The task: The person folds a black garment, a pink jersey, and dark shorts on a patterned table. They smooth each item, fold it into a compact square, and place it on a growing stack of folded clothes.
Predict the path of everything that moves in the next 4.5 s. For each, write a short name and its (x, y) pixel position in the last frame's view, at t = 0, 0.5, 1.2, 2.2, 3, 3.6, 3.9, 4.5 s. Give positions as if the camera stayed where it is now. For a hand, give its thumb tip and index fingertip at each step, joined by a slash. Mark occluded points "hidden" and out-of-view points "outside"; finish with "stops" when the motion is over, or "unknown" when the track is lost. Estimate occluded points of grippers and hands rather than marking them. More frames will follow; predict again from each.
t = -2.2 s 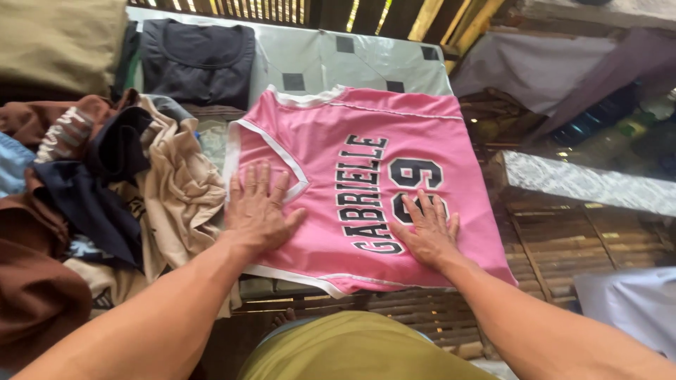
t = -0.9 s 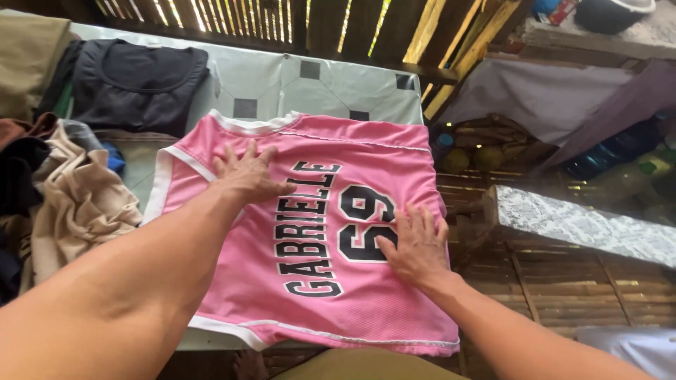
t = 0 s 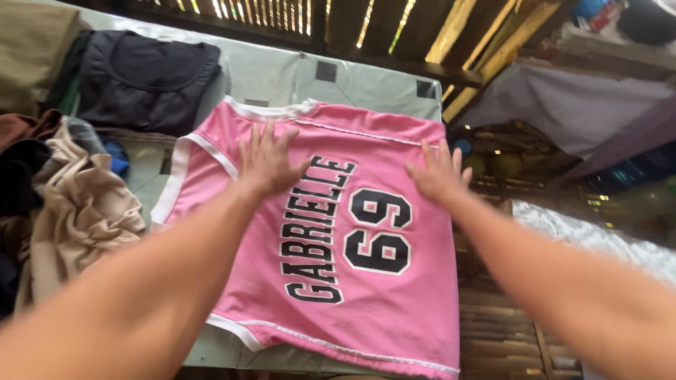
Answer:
pink jersey: (322, 227) (322, 227) (322, 227) (314, 220) (313, 223) (309, 220) stops
left hand: (311, 166)/(297, 128) (278, 219)/(264, 191) (232, 279)/(219, 242) (250, 304)/(234, 288) (211, 311)/(203, 267) (151, 224)/(152, 210) (140, 257)/(160, 246) (149, 288)/(168, 255)
right hand: (406, 165)/(426, 141) (363, 243)/(379, 207) (407, 271)/(445, 243) (361, 316)/(369, 309) (305, 330)/(321, 307) (261, 313)/(278, 303) (267, 340)/(276, 327) (315, 313)/(326, 290)

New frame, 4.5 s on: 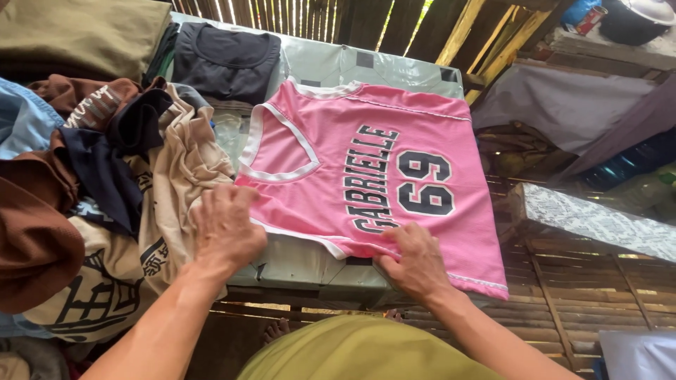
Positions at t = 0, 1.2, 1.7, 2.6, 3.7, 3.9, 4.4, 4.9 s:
pink jersey: (368, 179) (364, 180) (367, 181) (375, 172) (366, 162) (363, 165) (365, 163) (369, 167)
left hand: (248, 226)/(261, 202) (335, 239)/(332, 237) (326, 230)/(324, 231) (331, 165)/(325, 162) (258, 146)/(249, 143) (256, 165)/(243, 156) (249, 183)/(226, 171) (307, 178)/(310, 160)
right hand: (378, 256)/(386, 238) (535, 267)/(531, 258) (546, 243)/(542, 240) (519, 198)/(517, 203) (407, 197)/(406, 197) (402, 200)/(406, 194) (392, 225)/(394, 219) (391, 221)/(396, 206)

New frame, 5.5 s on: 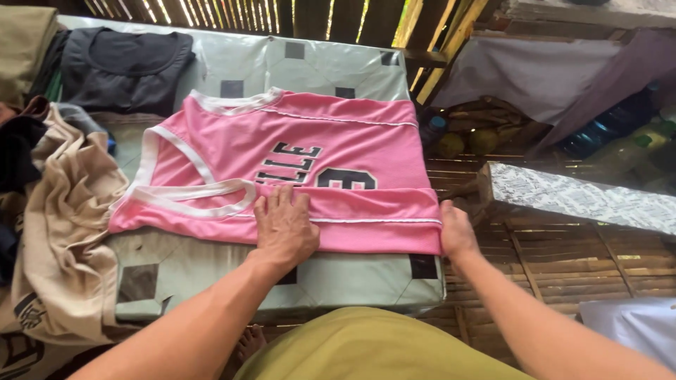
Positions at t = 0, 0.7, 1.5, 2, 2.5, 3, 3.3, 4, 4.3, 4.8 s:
left hand: (310, 224)/(303, 194) (336, 232)/(316, 191) (309, 225)/(293, 186) (289, 230)/(275, 187) (249, 203)/(233, 171) (192, 138)/(182, 121) (201, 148)/(176, 124) (265, 125)/(250, 106) (267, 100)/(266, 86) (267, 93)/(266, 88)
right hand: (449, 198)/(444, 211) (459, 209)/(451, 210) (457, 229)/(457, 221) (458, 236)/(470, 228) (365, 209)/(377, 181) (351, 190)/(357, 178) (350, 196)/(358, 181) (377, 153)/(385, 153) (400, 120)/(401, 117) (396, 117)/(405, 116)

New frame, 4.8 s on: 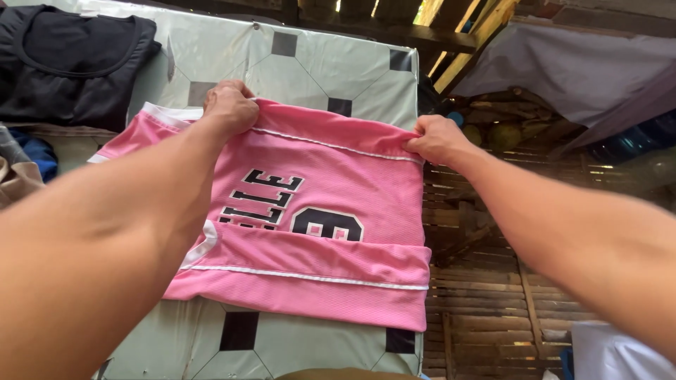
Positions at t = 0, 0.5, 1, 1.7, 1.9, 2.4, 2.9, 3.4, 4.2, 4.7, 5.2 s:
pink jersey: (269, 216) (257, 230) (257, 228) (259, 227) (258, 227) (265, 229) (263, 234) (252, 230) (252, 226) (246, 231) (246, 231)
beige printed shirt: (16, 182) (16, 182) (16, 182) (16, 182) (16, 182) (16, 182) (16, 182) (16, 182) (16, 182) (16, 182) outside
left hand: (249, 104)/(250, 97) (225, 165)/(230, 170) (237, 180)/(238, 157) (226, 192)/(207, 165) (225, 189)/(209, 162) (220, 200)/(214, 184) (178, 166)/(164, 128) (112, 167)/(104, 152) (107, 145)/(106, 145) (85, 183)/(61, 183) (5, 218)/(1, 187)
right hand: (404, 144)/(416, 143) (429, 202)/(425, 204) (444, 195)/(440, 185) (456, 226)/(458, 211) (474, 229)/(478, 212) (451, 234)/(446, 233) (352, 241)/(358, 204) (352, 241)/(356, 202) (321, 231)/(343, 200) (324, 236)/(341, 200) (268, 225)/(297, 186)

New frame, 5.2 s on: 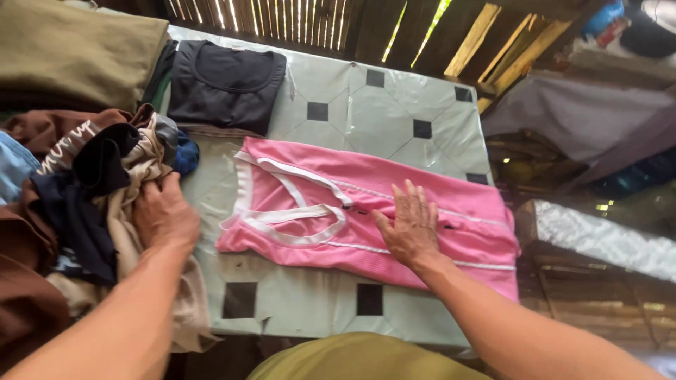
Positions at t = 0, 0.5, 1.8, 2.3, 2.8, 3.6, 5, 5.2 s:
pink jersey: (370, 216) (370, 218) (350, 220) (332, 223) (329, 223) (335, 222) (328, 222) (339, 220)
beige printed shirt: (132, 216) (175, 218) stops
left hand: (179, 197)/(176, 173) (256, 228)/(237, 209) (316, 213)/(299, 178) (402, 210)/(387, 188) (449, 213)/(434, 191) (458, 224)/(447, 201) (469, 230)/(459, 202) (498, 256)/(486, 220)
right hand: (375, 215)/(397, 185) (314, 216)/(333, 181) (392, 223)/(405, 197) (501, 203)/(500, 199) (502, 185)/(491, 190) (505, 214)/(498, 221) (525, 200)/(491, 220) (507, 213)/(487, 224)

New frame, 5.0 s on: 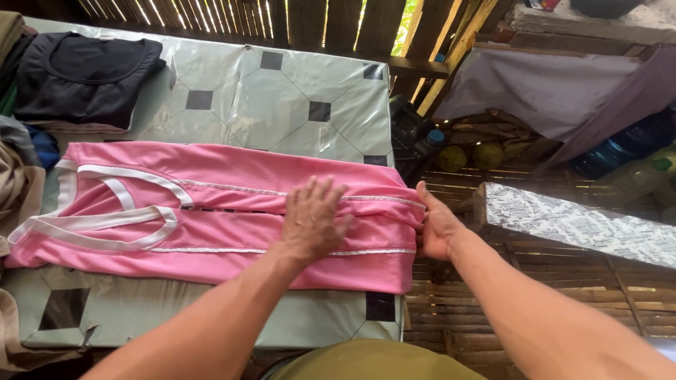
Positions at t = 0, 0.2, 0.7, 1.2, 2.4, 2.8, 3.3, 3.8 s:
pink jersey: (224, 215) (233, 213) (224, 213) (228, 209) (227, 218) (220, 216) (204, 218) (211, 216)
left hand: (351, 216)/(345, 187) (380, 244)/(375, 205) (377, 252)/(389, 211) (382, 234)/(393, 188) (299, 199)/(306, 199) (300, 211)/(302, 206) (242, 189)/(246, 182) (259, 218)/(261, 189)
right hand: (422, 182)/(395, 206) (412, 197)/(400, 211) (405, 197)/(385, 210) (406, 204)/(393, 209) (329, 200)/(326, 185) (362, 196)/(367, 198) (297, 148)/(299, 169) (291, 204)/(300, 191)

